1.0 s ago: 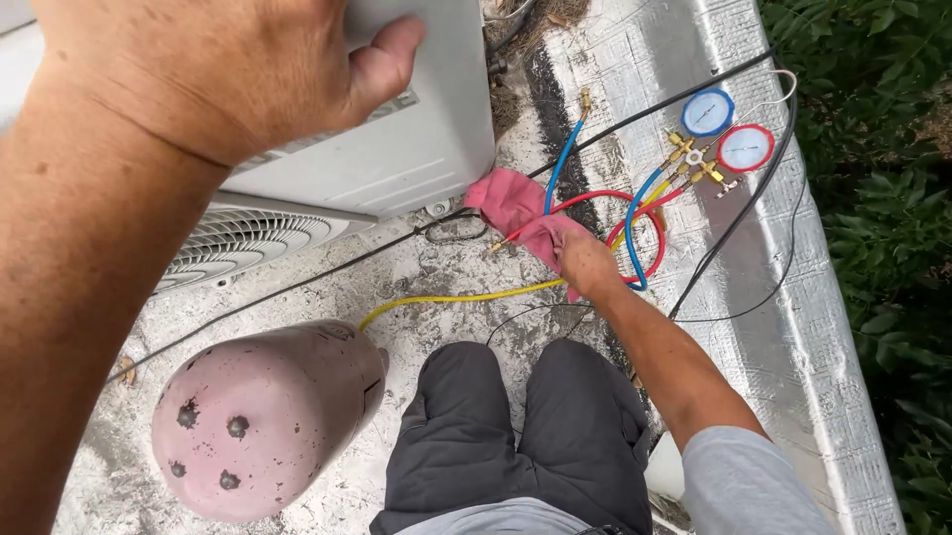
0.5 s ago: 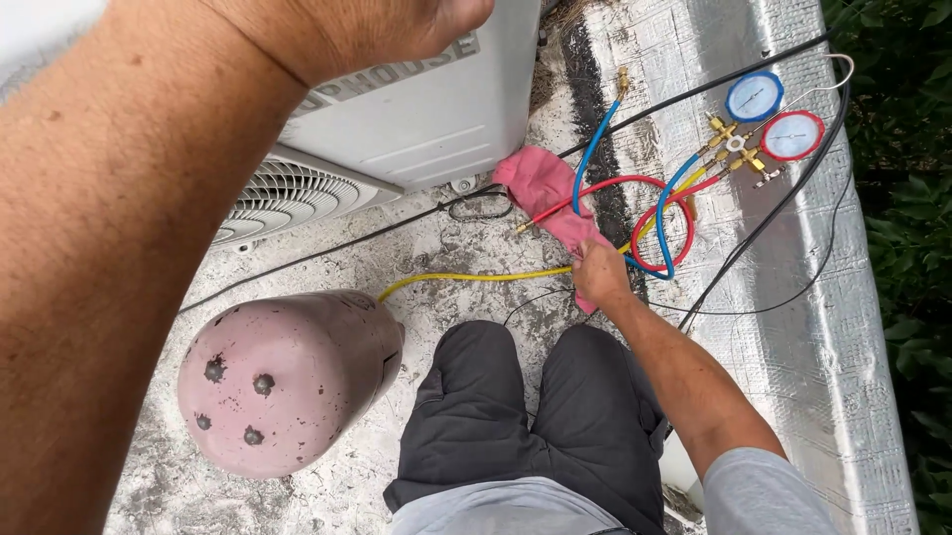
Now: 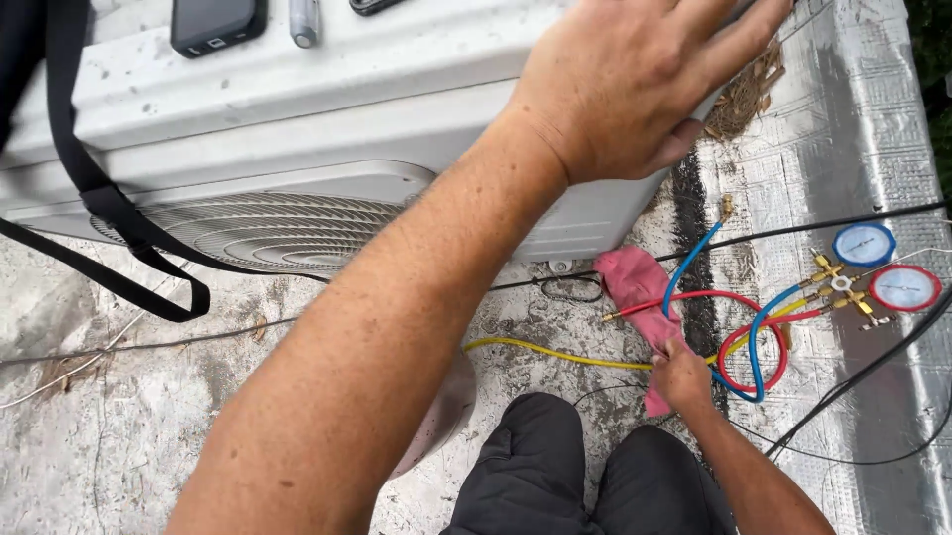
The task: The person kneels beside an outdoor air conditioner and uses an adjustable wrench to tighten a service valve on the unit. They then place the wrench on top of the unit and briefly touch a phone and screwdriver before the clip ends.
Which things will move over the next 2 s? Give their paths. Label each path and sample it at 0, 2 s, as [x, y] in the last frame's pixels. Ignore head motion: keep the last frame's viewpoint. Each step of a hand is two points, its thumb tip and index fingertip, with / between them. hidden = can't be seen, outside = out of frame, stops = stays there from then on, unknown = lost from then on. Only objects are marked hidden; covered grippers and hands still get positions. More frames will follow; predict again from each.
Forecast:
pink rag: [643, 305] [683, 312]
right hand: [655, 359]/[661, 368] [659, 390]/[664, 374]

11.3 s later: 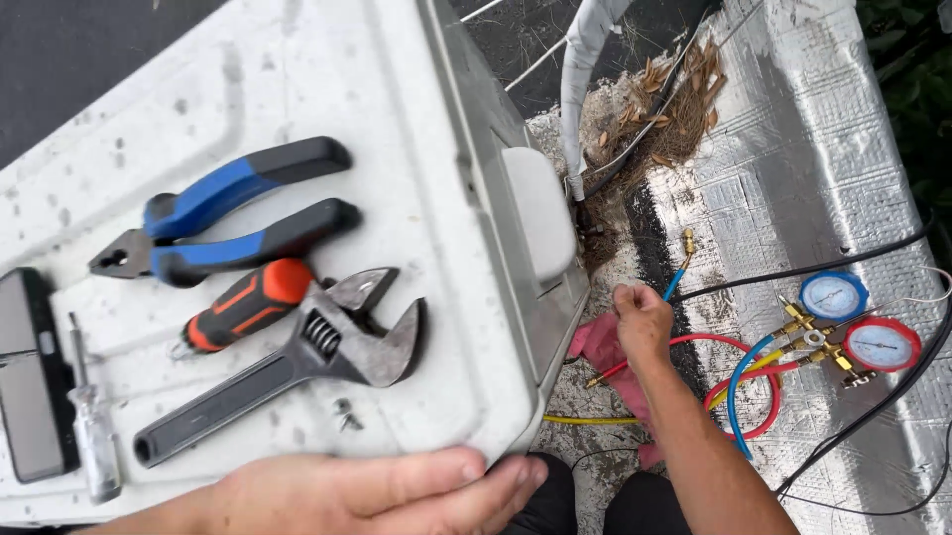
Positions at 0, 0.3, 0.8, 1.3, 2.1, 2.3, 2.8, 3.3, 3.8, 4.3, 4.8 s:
adjustable wrench: [283, 369] [283, 369] [283, 369] [343, 293] outside outside [702, 321] [621, 265] stops
left hand: [433, 472]/[525, 486] [459, 514]/[520, 483] [130, 482]/[174, 440] [278, 367]/[235, 346] outside outside [671, 520]/[662, 449] [628, 470]/[618, 450] [601, 484]/[619, 451] [601, 510]/[642, 452] [611, 505]/[645, 451]
right hand: [616, 294]/[614, 301] [670, 279]/[663, 259] [602, 371]/[624, 334] [618, 422]/[619, 403] outside outside [698, 306]/[717, 336] [613, 266]/[621, 280] [598, 248]/[622, 272] [605, 254]/[609, 268] [593, 247]/[611, 264]

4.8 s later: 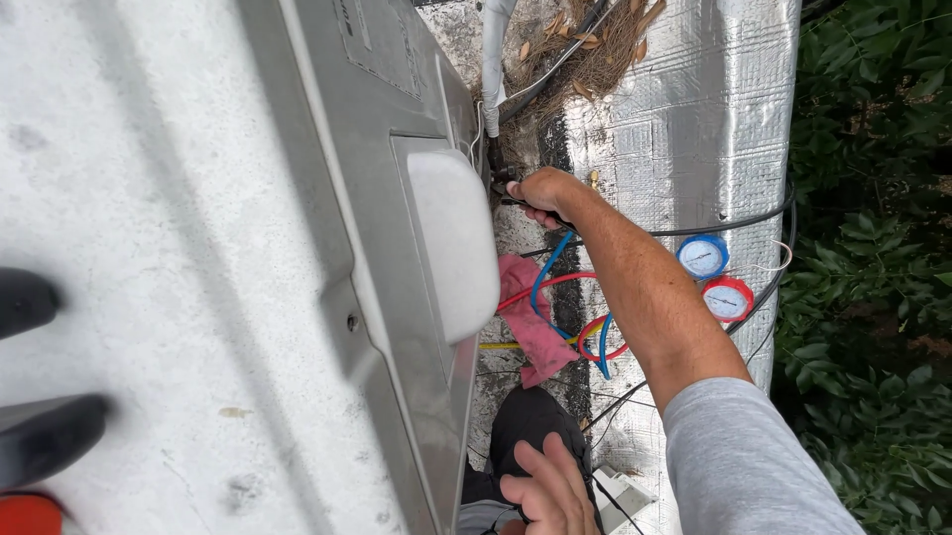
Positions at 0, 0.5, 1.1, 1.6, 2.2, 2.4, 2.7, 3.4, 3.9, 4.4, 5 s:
adjustable wrench: [535, 208] [533, 197] [567, 196] [598, 206] [581, 193] [577, 192] [572, 205] [547, 215] [546, 214] [543, 213] [564, 228]
left hand: [520, 517]/[553, 449] [510, 533]/[550, 446] [544, 492]/[558, 451] [569, 496]/[561, 473] [562, 519]/[559, 482] [556, 515]/[560, 473] [561, 534]/[554, 481] [556, 523]/[563, 480] [553, 492]/[561, 465] [552, 513]/[553, 475] [547, 502]/[561, 477]
right hand: [507, 185]/[524, 208] [493, 174]/[526, 200] [540, 204]/[561, 200] [566, 196]/[598, 205] [559, 202]/[579, 200] [552, 202]/[571, 198] [546, 208]/[564, 204] [542, 227]/[548, 227] [534, 223]/[547, 221] [529, 220]/[546, 228] [552, 228]/[549, 216]

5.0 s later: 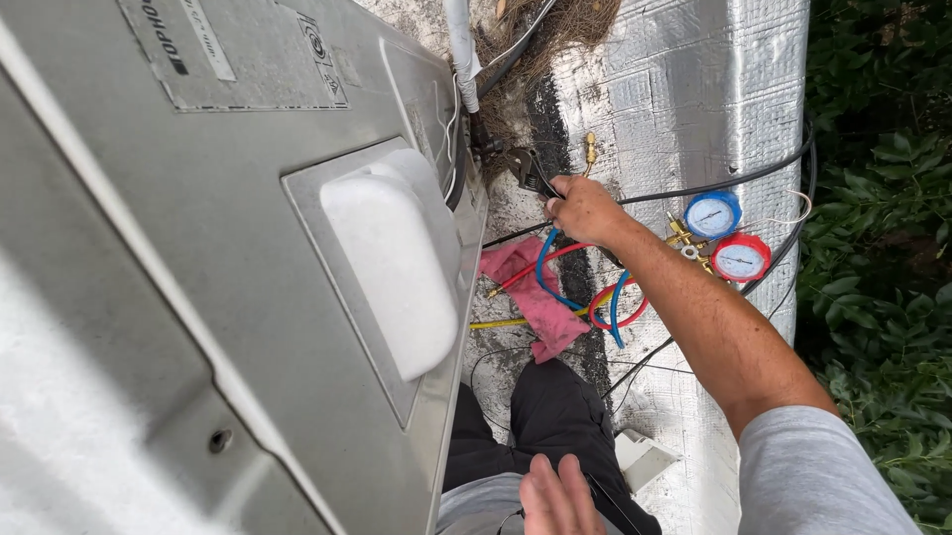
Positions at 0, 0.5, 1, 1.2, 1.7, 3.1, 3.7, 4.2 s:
adjustable wrench: [562, 204] [542, 191] [542, 192] [543, 190] [537, 188] [540, 182] [535, 170] [564, 183]
right hand: [549, 205]/[547, 191] [520, 182]/[537, 205] [517, 172]/[529, 199] [522, 171]/[532, 195] [504, 167]/[529, 194] [504, 162]/[527, 187] [494, 155]/[536, 171] [531, 173]/[541, 174]

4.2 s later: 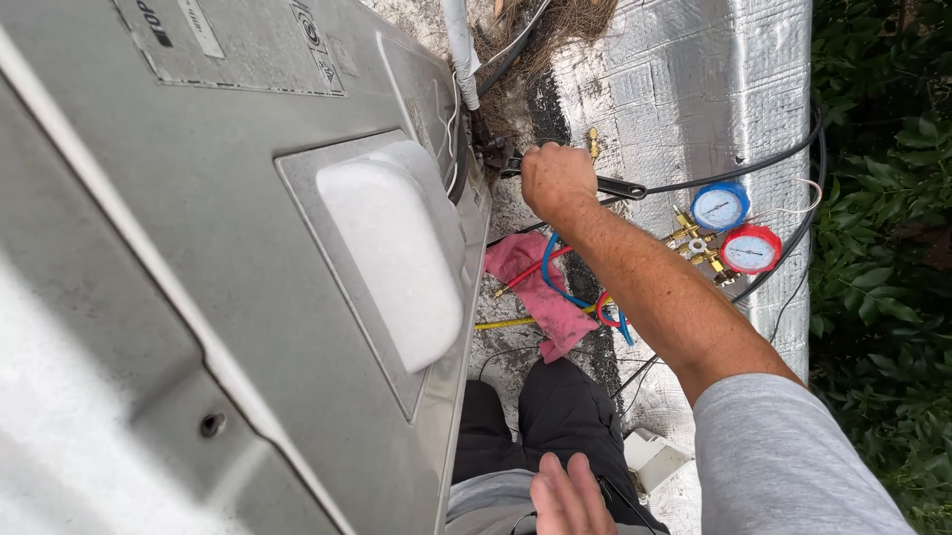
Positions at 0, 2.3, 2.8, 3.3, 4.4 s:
adjustable wrench: [565, 177] [564, 161] [542, 171] stops
right hand: [531, 168]/[541, 169] [524, 175]/[542, 167] [527, 166]/[535, 183] [508, 152]/[532, 179] [503, 151]/[523, 174]

